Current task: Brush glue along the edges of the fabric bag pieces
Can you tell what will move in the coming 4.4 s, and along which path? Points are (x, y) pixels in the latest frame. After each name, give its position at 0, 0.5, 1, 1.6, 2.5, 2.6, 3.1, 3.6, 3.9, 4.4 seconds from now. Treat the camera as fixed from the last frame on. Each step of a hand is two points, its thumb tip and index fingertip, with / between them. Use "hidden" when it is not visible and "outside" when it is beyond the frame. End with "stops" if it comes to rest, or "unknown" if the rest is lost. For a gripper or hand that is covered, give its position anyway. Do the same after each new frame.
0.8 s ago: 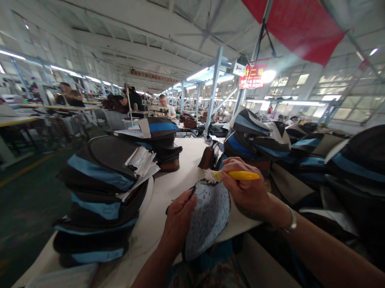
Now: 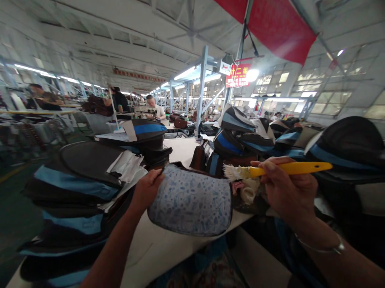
yellow-handled glue brush: (274, 170) (253, 184) (243, 187) (224, 189) (234, 183) (231, 192) (231, 196) (232, 200) (234, 195) (235, 208)
brown bag piece with patterned lining: (190, 202) (185, 214) (184, 212) (184, 213) (186, 211) (187, 212) (188, 214) (187, 212) stops
left hand: (165, 178)/(165, 176) (219, 245)/(196, 212) (206, 221)/(208, 218) (200, 220)/(203, 222) (201, 223)/(204, 215) (204, 224)/(207, 218) (205, 229)/(209, 222) (203, 220)/(207, 223) (202, 220)/(207, 223) (200, 215)/(202, 222)
right hand: (266, 165)/(265, 171) (252, 177)/(255, 182) (234, 182)/(234, 188) (216, 189)/(219, 196) (223, 182)/(226, 184) (218, 191)/(224, 193) (218, 197)/(226, 201) (221, 195)/(228, 201) (219, 193)/(226, 198) (227, 206)/(233, 212)

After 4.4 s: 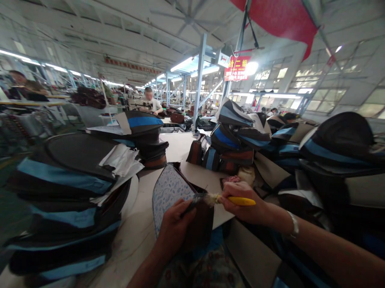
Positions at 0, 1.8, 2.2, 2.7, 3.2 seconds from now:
yellow-handled glue brush: (230, 200) hidden (233, 179) (217, 172) (209, 179)
brown bag piece with patterned lining: (180, 204) (193, 198) (197, 206) (194, 209) (191, 208)
left hand: (196, 208)/(197, 214) (181, 195)/(180, 185) (184, 194)/(185, 188) (183, 190)/(186, 191) (184, 197)/(185, 195)

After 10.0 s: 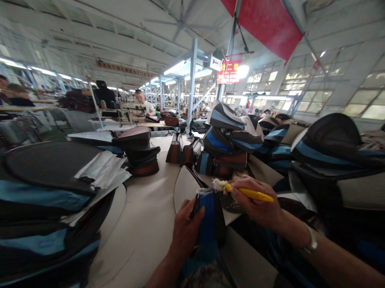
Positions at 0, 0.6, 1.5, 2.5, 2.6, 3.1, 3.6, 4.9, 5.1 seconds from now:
yellow-handled glue brush: (242, 191) (233, 194) (210, 195) (207, 191) (208, 194) (227, 182) (252, 193) (220, 187) (214, 190)
black bag piece with blue stripe: (199, 208) (196, 205) (182, 212) (187, 228) (186, 228) (186, 216) (174, 204) (178, 213) (179, 213)
left hand: (204, 207)/(206, 208) (202, 215)/(208, 205) (160, 207)/(150, 206) (176, 207)/(179, 199) (175, 207)/(179, 198) (168, 195)/(172, 193) (152, 198)/(155, 192) (188, 220)/(187, 230) (189, 220)/(189, 228)
right hand: (232, 191)/(232, 193) (226, 195)/(230, 199) (213, 188)/(217, 196) (196, 191)/(192, 190) (195, 194)/(192, 194) (215, 184)/(215, 182) (248, 189)/(249, 188) (207, 192)/(211, 196) (208, 191)/(212, 196)

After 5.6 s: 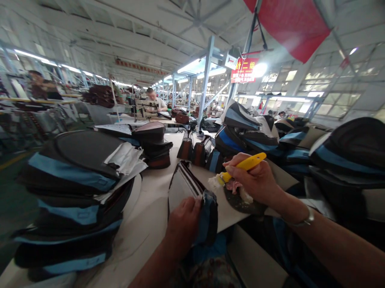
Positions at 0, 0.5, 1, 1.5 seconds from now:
yellow-handled glue brush: (238, 170) (217, 184) (235, 163) (228, 195)
black bag piece with blue stripe: (192, 202) (196, 201) (193, 202) (181, 207)
left hand: (199, 208)/(202, 203) (210, 216)/(212, 222) (187, 207)/(187, 204) (169, 234)/(162, 219)
right hand: (226, 169)/(228, 174) (215, 188)/(221, 193) (225, 163)/(229, 168) (225, 188)/(228, 192)

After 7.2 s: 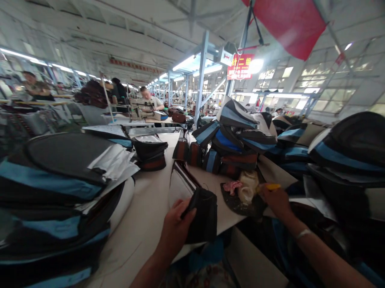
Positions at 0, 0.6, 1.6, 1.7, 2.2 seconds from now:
yellow-handled glue brush: (266, 188) (235, 196) (224, 178) (217, 182) (223, 168)
left hand: (194, 209)/(198, 201) (201, 210)/(206, 200) (205, 223)/(210, 210) (205, 223)/(210, 211) (185, 215)/(187, 206)
right hand: (260, 181)/(260, 186) (232, 198)/(230, 199) (217, 182)/(224, 189) (214, 185)/(221, 191) (215, 171)/(220, 177)

